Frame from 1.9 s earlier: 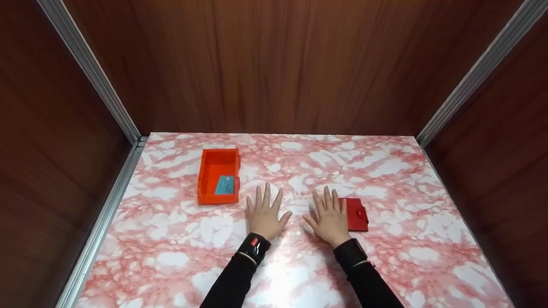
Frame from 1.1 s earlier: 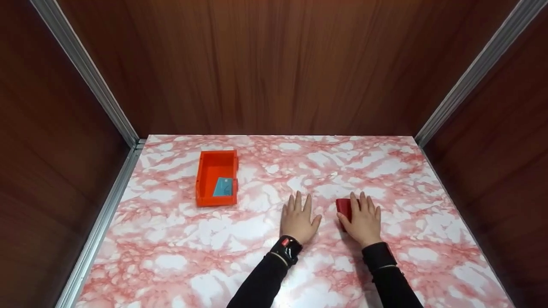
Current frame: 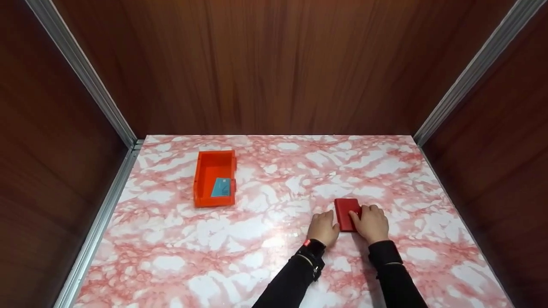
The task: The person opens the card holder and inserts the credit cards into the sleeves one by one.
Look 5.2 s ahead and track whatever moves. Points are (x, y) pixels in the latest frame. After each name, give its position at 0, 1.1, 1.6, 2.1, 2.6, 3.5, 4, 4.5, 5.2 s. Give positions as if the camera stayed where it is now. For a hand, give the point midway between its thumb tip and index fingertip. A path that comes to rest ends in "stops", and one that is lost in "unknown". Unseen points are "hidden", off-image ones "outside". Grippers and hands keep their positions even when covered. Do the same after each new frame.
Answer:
red card holder: (348, 215) (347, 214) (326, 209) (302, 207) (290, 211) (291, 215) stops
left hand: (339, 215) (343, 211) (323, 202) (298, 201) (285, 206) (285, 211) stops
right hand: (361, 209) (359, 209) (339, 204) (315, 203) (302, 208) (304, 212) (303, 213) (305, 211) (311, 211)

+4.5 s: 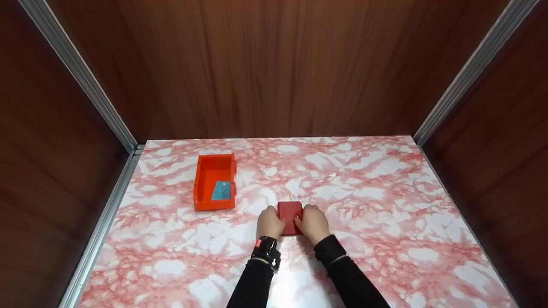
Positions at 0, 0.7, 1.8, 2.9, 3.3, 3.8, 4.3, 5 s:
left hand: (285, 215) (284, 215) (285, 215) (297, 205) (305, 206) (300, 206) (291, 205) (273, 207)
right hand: (305, 213) (311, 213) (319, 213) stops

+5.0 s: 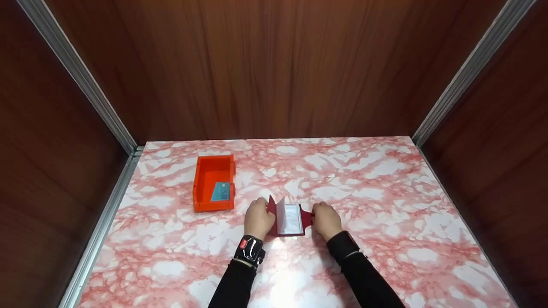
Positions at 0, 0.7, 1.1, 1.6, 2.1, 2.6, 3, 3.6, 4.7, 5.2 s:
left hand: (272, 208) (261, 214) (259, 214) (259, 213) (258, 214) (258, 214) (258, 216) (257, 216) (260, 210) (260, 216)
right hand: (318, 214) (318, 214) (318, 214) (318, 214) (317, 213) (307, 208) (284, 214) (278, 224) stops

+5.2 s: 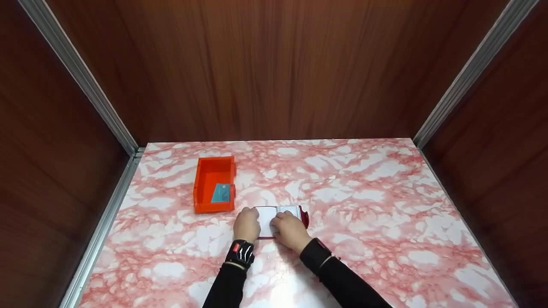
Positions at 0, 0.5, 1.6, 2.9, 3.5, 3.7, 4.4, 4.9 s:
right hand: (280, 227) (279, 227) (301, 209) (299, 212) (297, 214) (296, 215) (285, 217) (283, 218)

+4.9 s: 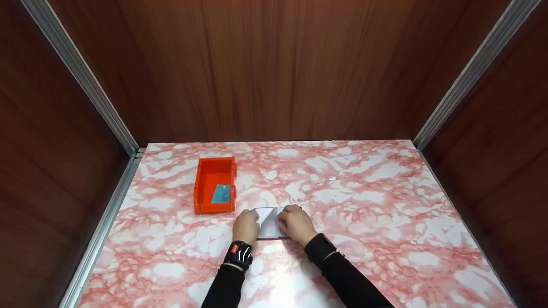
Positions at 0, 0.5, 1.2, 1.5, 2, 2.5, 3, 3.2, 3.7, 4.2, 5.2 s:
left hand: (261, 220) (261, 220) (258, 220) (258, 217) (257, 214) (251, 207) (234, 191) (228, 189) (223, 189) (224, 193) (227, 194)

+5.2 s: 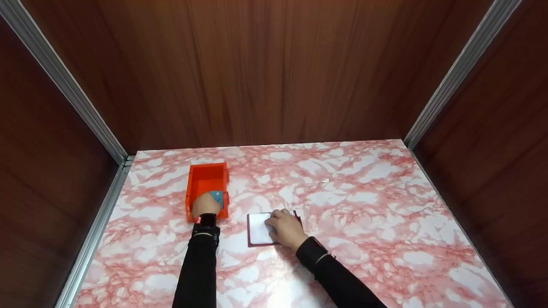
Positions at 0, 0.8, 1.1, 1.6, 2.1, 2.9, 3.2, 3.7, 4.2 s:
teal credit card: (217, 199) (216, 199) (217, 196) (217, 195) (214, 192) (217, 175) (228, 178) (242, 189) (253, 199)
left hand: (220, 201) (221, 199) (221, 196) (220, 196) (214, 191) (215, 171) (225, 173) (238, 185) (250, 195)

